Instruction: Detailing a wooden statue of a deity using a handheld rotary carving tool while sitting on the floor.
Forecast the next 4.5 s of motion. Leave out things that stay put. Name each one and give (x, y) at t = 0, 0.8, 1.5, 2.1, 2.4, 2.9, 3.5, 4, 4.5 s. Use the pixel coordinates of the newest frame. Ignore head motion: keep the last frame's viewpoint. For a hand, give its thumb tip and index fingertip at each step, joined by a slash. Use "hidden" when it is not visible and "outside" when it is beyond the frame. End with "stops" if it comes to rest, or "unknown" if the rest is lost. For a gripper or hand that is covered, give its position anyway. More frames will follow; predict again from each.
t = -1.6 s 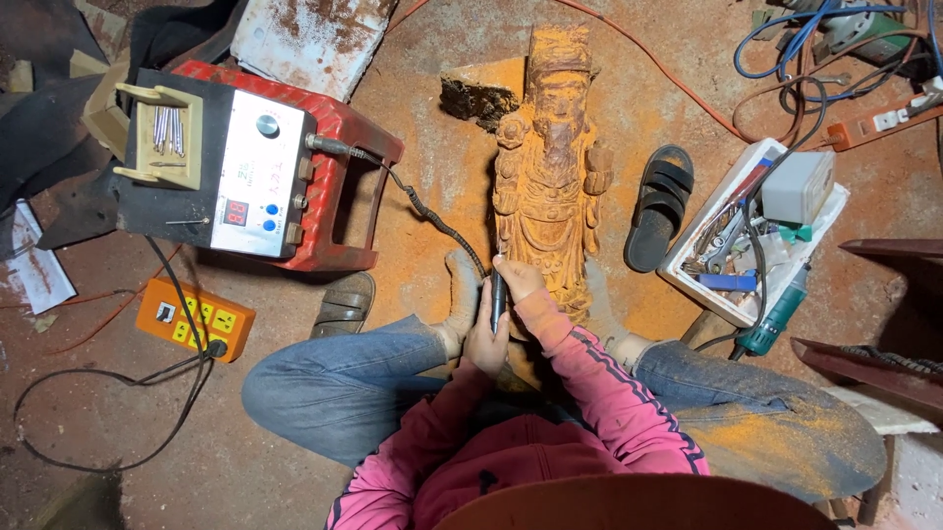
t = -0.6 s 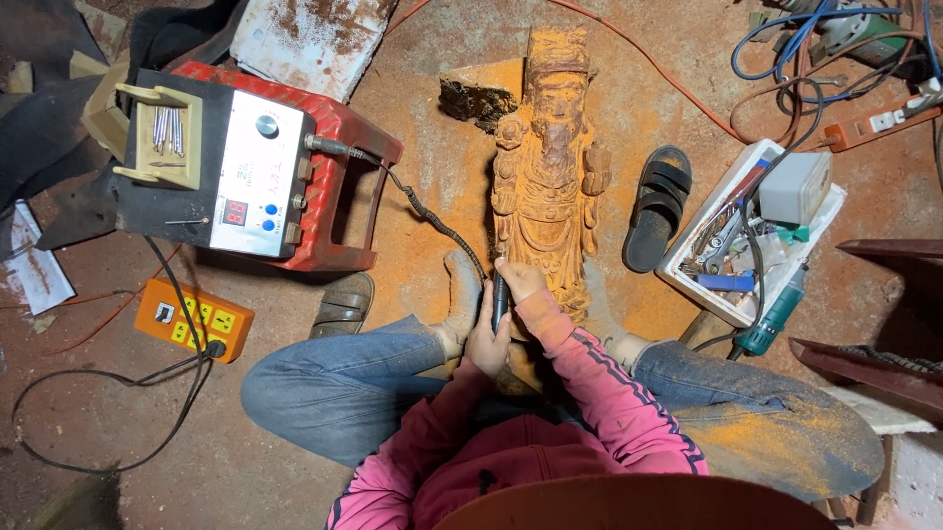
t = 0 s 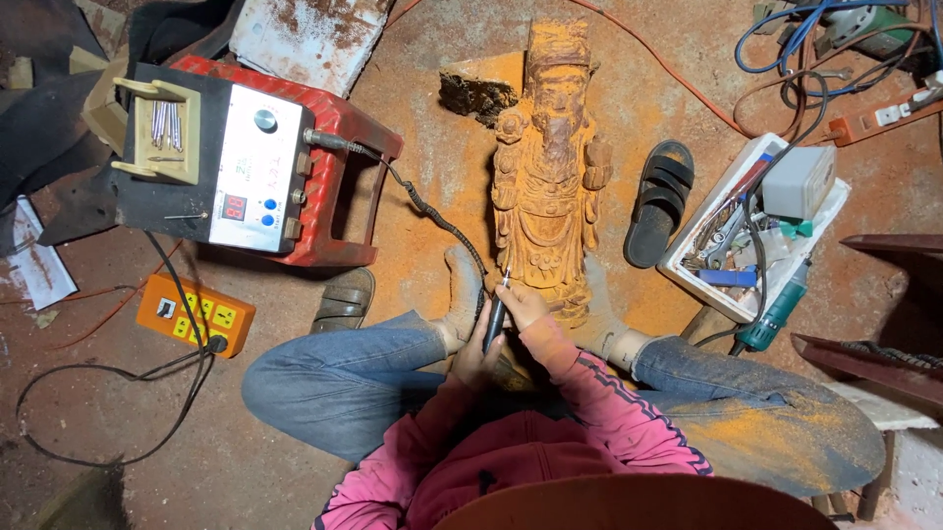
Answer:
black rotary carving handpiece: (497, 317) (487, 286) (494, 281) (504, 277) (514, 277) stops
left hand: (502, 335)/(490, 296) (488, 301)/(485, 266) (498, 300)/(494, 262) (510, 299)/(498, 262) (518, 307)/(504, 269) (518, 305)/(503, 268) (516, 302)/(503, 267) stops
right hand: (499, 284)/(503, 303) (498, 265)/(494, 275) (505, 257)/(502, 273) (509, 252)/(507, 268) (514, 259)/(512, 270) (514, 257)/(514, 271) (517, 256)/(513, 268) (516, 255)/(511, 264) (517, 252)/(512, 257)

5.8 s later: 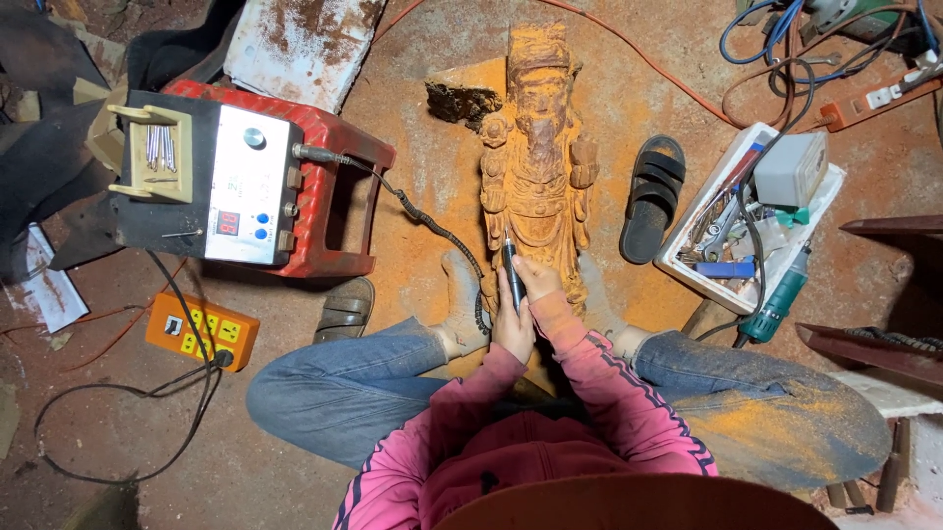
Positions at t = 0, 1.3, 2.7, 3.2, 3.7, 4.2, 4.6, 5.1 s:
black rotary carving handpiece: (511, 275) (499, 284) (492, 308) (483, 309) (487, 325) (513, 324) (502, 331) (520, 321)
left hand: (521, 299)/(499, 267) (504, 306)/(490, 270) (494, 330)/(485, 291) (482, 329)/(481, 290) (491, 348)/(484, 307) (520, 350)/(505, 308) (509, 351)/(500, 317) (525, 340)/(515, 311)
right hand: (515, 259)/(511, 262) (501, 270)/(499, 278) (501, 287)/(502, 301) (489, 286)/(487, 299) (494, 297)/(493, 313) (504, 298)/(526, 318) (501, 305)/(511, 328) (518, 297)/(528, 313)

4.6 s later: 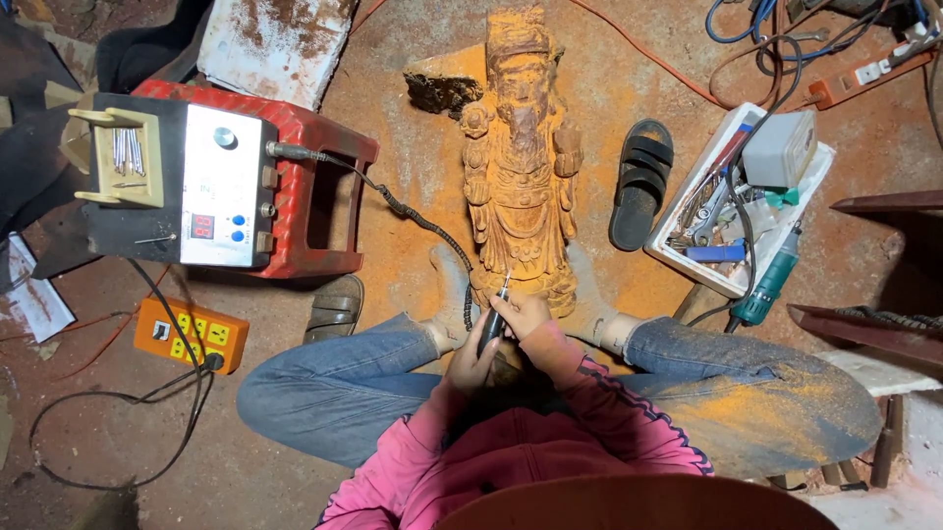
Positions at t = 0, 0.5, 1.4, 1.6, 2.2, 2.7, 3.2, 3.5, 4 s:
black rotary carving handpiece: (494, 322) (512, 312) (507, 312) (512, 313) (514, 314) (517, 324) (516, 316) stops
left hand: (501, 342)/(492, 308) (517, 331)/(507, 301) (516, 328)/(503, 299) (518, 329)/(507, 301) (518, 331)/(511, 302) (524, 344)/(517, 311) (518, 332)/(512, 299) stops
right hand: (492, 296)/(502, 319) (509, 288)/(520, 304) (504, 289)/(519, 306) (510, 288)/(526, 306) (521, 283)/(526, 308) (524, 291)/(526, 317) (528, 285)/(522, 302) stops

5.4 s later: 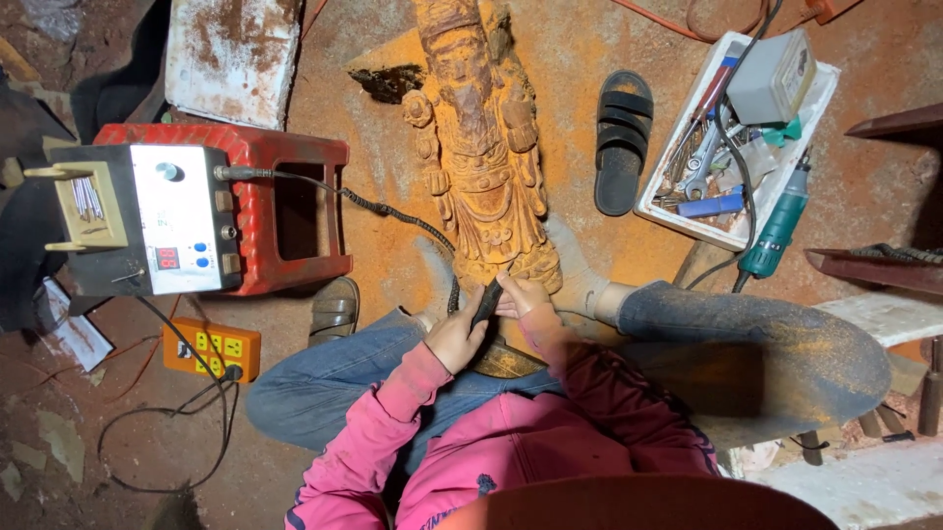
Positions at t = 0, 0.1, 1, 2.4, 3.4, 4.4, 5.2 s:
black rotary carving handpiece: (486, 305) (484, 311) (514, 330) (584, 333) (573, 324) (577, 330) (545, 325)
left hand: (481, 325)/(479, 287) (480, 334)/(477, 295) (526, 360)/(509, 324) (595, 334)/(577, 307) (576, 324)/(553, 295) (577, 326)/(560, 304) (546, 328)/(541, 319)
right hand: (498, 272)/(495, 285) (495, 278)/(494, 291) (508, 293)/(527, 312) (547, 289)/(569, 305) (535, 278)/(557, 288) (543, 288)/(566, 296) (525, 279)/(549, 302)

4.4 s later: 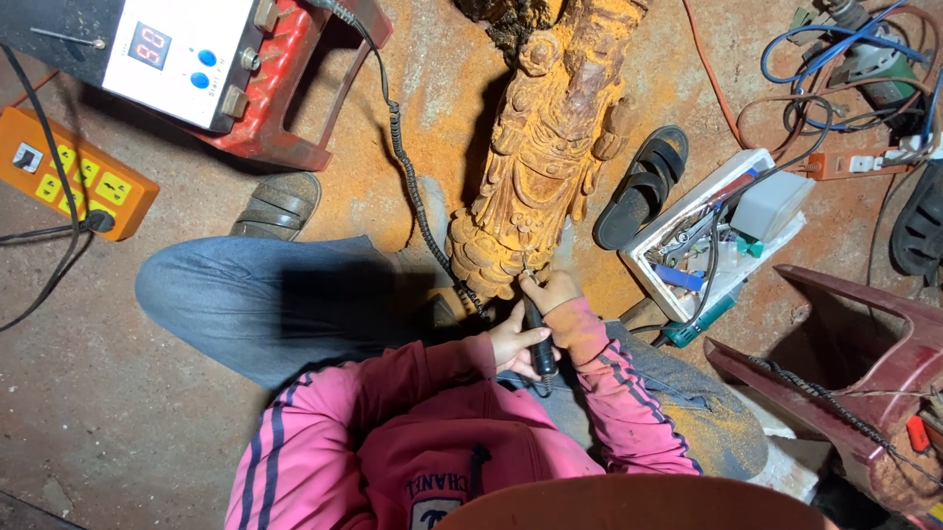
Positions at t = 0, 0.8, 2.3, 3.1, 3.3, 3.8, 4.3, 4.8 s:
black rotary carving handpiece: (538, 331) (512, 315) (526, 326) (529, 327) (532, 325) (508, 301) (488, 319) (508, 320)
left hand: (547, 331)/(528, 301) (520, 321)/(509, 308) (537, 329)/(530, 323) (540, 335)/(534, 328) (543, 337)/(536, 328) (510, 320)/(507, 305) (511, 353)/(524, 313) (527, 340)/(545, 320)
right hand: (522, 280)/(536, 295) (512, 264)/(522, 296) (511, 274)/(525, 295) (516, 271)/(528, 293) (522, 270)/(528, 292) (534, 271)/(531, 278) (502, 282)/(475, 299) (510, 261)/(489, 283)

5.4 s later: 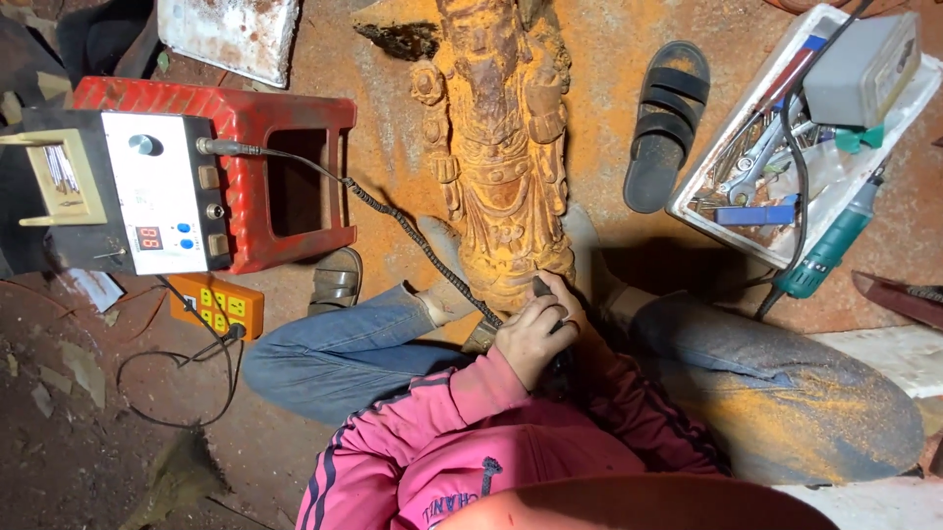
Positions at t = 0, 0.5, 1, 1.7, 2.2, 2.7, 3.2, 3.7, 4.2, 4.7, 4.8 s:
black rotary carving handpiece: (551, 321) (547, 326) (545, 331) (532, 339) (502, 353) (448, 338) (450, 317) (451, 319) stops
left hand: (576, 320)/(574, 328) (572, 326)/(569, 331) (569, 325)/(568, 330) (561, 340)/(551, 340) (530, 358)/(522, 351) (477, 343)/(482, 333) (479, 322)/(486, 315) (483, 324)/(487, 317) (470, 323)/(475, 319) stops
right hand: (540, 298)/(533, 276) (540, 267)/(531, 292) (537, 276)/(524, 299) (524, 272)/(528, 301) (505, 283)/(496, 296) (493, 284)/(475, 297) (499, 279)/(480, 292) (498, 279)/(478, 295) (489, 283)/(470, 296) stops

